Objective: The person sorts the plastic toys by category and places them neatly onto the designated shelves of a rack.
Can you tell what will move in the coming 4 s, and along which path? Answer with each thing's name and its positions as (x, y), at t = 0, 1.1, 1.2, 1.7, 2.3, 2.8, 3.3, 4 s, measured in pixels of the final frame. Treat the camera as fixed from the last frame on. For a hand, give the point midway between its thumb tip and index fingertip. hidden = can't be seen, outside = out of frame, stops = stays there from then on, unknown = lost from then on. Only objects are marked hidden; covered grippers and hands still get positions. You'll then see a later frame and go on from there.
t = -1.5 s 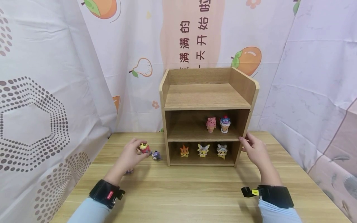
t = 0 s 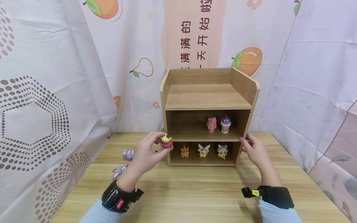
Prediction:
green alien ice cream toy: (166, 142) (189, 132) (190, 131) (194, 127) (196, 123) stops
left hand: (171, 143) (193, 134) (195, 133) (199, 129) (201, 123) stops

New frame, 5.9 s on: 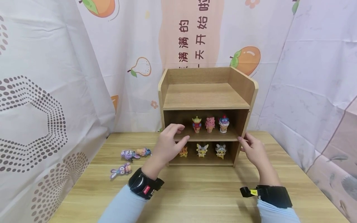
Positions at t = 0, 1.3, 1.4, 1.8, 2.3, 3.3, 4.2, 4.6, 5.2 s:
left hand: (190, 133) (151, 132) (150, 133) (149, 139) (148, 145) (149, 152) stops

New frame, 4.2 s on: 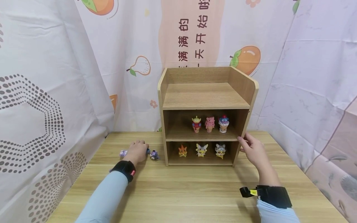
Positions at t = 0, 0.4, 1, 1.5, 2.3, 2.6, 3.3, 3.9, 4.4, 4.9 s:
blue Stitch ice cream toy: (148, 151) (148, 150) (148, 149) (147, 144) (147, 138) (147, 136) (150, 133) (157, 134) (164, 135) (173, 135)
left hand: (148, 152) (147, 150) (147, 150) (149, 147) (151, 139) (152, 137) (155, 134) (161, 135) (170, 136) (179, 136)

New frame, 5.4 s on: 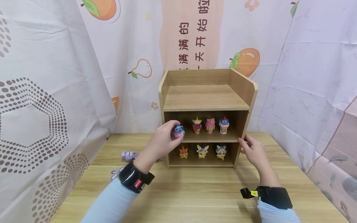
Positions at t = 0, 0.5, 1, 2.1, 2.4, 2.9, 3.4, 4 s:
blue Stitch ice cream toy: (179, 131) (183, 129) (185, 127) (185, 126) stops
left hand: (184, 131) (188, 128) (188, 127) (187, 122) (189, 124) (189, 129) (178, 131) (161, 135)

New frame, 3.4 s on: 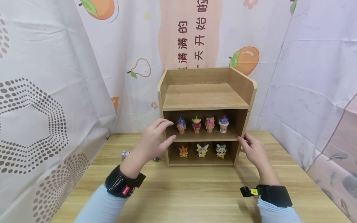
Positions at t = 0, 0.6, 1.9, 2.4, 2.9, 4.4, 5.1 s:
purple rabbit toy with cake: hidden (125, 171) (125, 171) (125, 171) (125, 169) (127, 166) (132, 164)
left hand: (177, 131) (160, 135) (135, 153) (130, 164) (125, 172) (128, 171) (136, 165)

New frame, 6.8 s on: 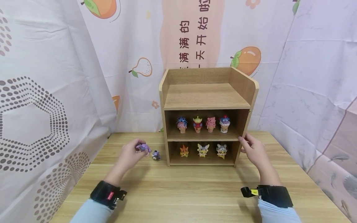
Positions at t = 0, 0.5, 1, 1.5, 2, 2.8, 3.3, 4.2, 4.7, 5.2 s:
purple rabbit toy with cake: (144, 149) (159, 142) (176, 133) (188, 120) (200, 107) (218, 89) (228, 86) (229, 91) stops
left hand: (149, 149) (164, 142) (180, 133) (193, 120) (206, 105) (224, 87) (234, 85) (232, 95) (234, 93) (229, 92)

